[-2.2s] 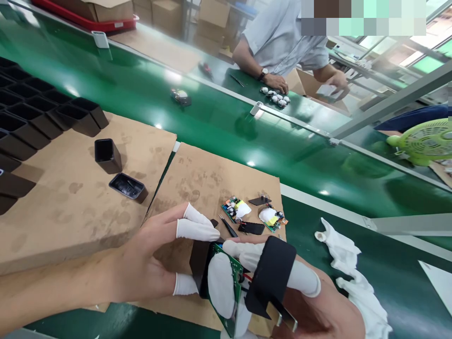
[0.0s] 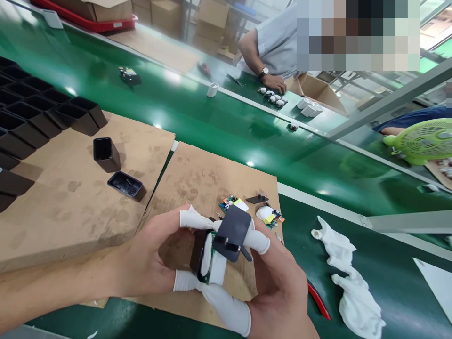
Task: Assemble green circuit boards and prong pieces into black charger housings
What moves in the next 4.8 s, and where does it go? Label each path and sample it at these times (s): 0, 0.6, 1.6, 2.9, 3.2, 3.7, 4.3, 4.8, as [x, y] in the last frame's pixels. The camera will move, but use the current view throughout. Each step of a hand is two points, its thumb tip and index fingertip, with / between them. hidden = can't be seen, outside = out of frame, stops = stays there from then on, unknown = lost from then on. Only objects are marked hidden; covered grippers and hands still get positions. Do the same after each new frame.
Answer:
green circuit board with wired black prong piece: [221, 248] [220, 248] [217, 243] [207, 206] [204, 188] [193, 185] [202, 191] [206, 190]
black charger housing: [200, 254] [201, 254] [200, 252] [191, 225] [207, 222] [201, 228] [206, 228] [206, 228]
left hand: [211, 289]/[222, 234] [209, 285]/[217, 239] [212, 288]/[218, 233] [206, 249]/[196, 204] [198, 235]/[210, 196] [199, 235]/[196, 193] [201, 247]/[204, 196] [201, 241]/[205, 194]
right hand: [200, 290]/[226, 229] [197, 288]/[220, 221] [205, 270]/[214, 230] [204, 250]/[219, 211] [202, 250]/[223, 204] [211, 258]/[200, 222] [199, 255]/[199, 235] [204, 251]/[204, 238]

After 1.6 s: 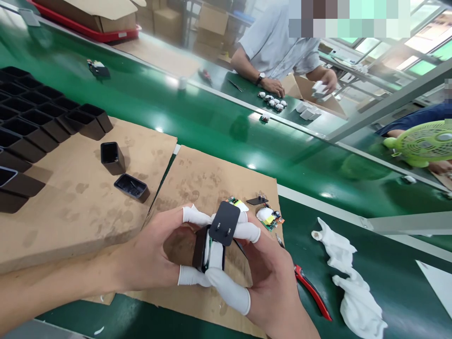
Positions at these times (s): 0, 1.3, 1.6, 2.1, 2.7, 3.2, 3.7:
green circuit board with wired black prong piece: [218, 241] [208, 206] [206, 189] [195, 186] [204, 192] [207, 191] [216, 226]
black charger housing: [202, 250] [194, 224] [209, 221] [203, 225] [208, 227] [207, 227] [196, 236]
left hand: [214, 285]/[219, 232] [207, 247]/[198, 204] [200, 233]/[212, 196] [201, 233]/[198, 194] [203, 243]/[206, 197] [203, 238]/[207, 195] [206, 230]/[212, 215]
right hand: [206, 267]/[215, 229] [206, 249]/[220, 210] [204, 248]/[224, 204] [212, 255]/[202, 222] [201, 253]/[201, 234] [205, 250]/[205, 237] [199, 253]/[216, 218]

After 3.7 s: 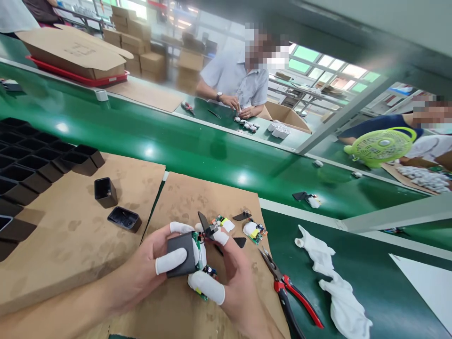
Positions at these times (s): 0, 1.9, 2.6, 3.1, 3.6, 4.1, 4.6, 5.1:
green circuit board with wired black prong piece: [201, 245] [234, 241] [236, 255] [238, 267] [228, 279] [217, 293] [208, 288] [201, 283]
black charger housing: [182, 255] [180, 219] stops
black charger housing: [124, 219] [140, 219] [190, 255] [169, 251] [180, 270] [180, 278] [177, 277] [176, 277]
left hand: [190, 249]/[197, 235] [141, 230]/[137, 207] [190, 286]/[195, 233] [190, 257]/[174, 242] [198, 314]/[188, 245] [201, 303]/[193, 257] [204, 300]/[198, 258] [205, 304]/[197, 259]
right hand: [187, 273]/[202, 237] [221, 265]/[240, 224] unknown

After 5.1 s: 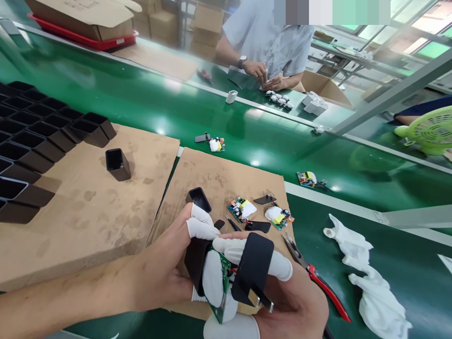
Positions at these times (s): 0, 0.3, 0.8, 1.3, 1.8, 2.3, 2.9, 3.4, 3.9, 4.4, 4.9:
green circuit board with wired black prong piece: [230, 277] [230, 276] [230, 276] [229, 274] [227, 271] [241, 278] [229, 274] [227, 269] [221, 260] [213, 240] [218, 242]
black charger housing: [197, 264] [197, 264] [197, 263] [197, 263] [198, 263] [199, 261] [198, 261] [198, 261] [196, 255] [193, 249] [196, 250]
circuit board with yellow transformer and prong piece: [309, 179] [309, 179] [309, 179] [309, 179] [309, 179] [309, 179] [309, 179] [309, 179] [309, 179] [309, 179] [177, 128]
left hand: [229, 294]/[222, 246] [226, 289]/[225, 248] [230, 295]/[222, 248] [228, 298]/[221, 248] [226, 292]/[223, 248] [223, 280]/[221, 244] [223, 285]/[219, 245] [217, 283]/[219, 245] unknown
right hand: [202, 338]/[227, 244] [205, 327]/[233, 242] [204, 322]/[229, 243] [202, 318]/[224, 242] [203, 320]/[227, 240] [214, 329]/[248, 248] [202, 316]/[221, 247] [204, 308]/[226, 241] [192, 298]/[219, 225] [211, 148]/[206, 143] [181, 134]/[183, 127]

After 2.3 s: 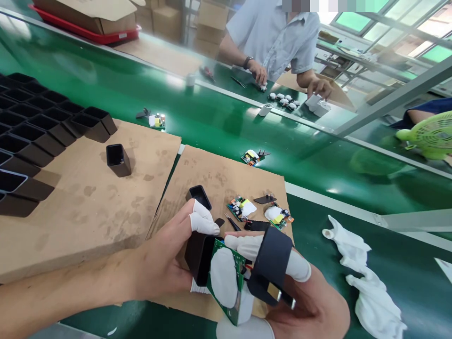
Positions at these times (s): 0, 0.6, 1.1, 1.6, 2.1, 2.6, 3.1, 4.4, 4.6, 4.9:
green circuit board with wired black prong piece: [242, 276] [230, 272] [228, 268] [222, 258] [214, 238] [218, 240] [214, 242] [235, 288] [229, 286] [226, 278]
black charger housing: [199, 258] [198, 258] [198, 259] [196, 253] [194, 247] [196, 248] [192, 250] [197, 267] stops
circuit board with yellow transformer and prong piece: [252, 157] [252, 157] [252, 157] [252, 157] [252, 157] [182, 126] [212, 178] [214, 184] stops
right hand: [214, 326]/[250, 247] [201, 313]/[223, 245] [204, 305]/[228, 239] [192, 295]/[221, 223] [214, 146]/[209, 141] [183, 131]/[184, 125] [220, 184]/[219, 172] [205, 314]/[238, 255] [203, 312]/[231, 255] [199, 304]/[223, 248]

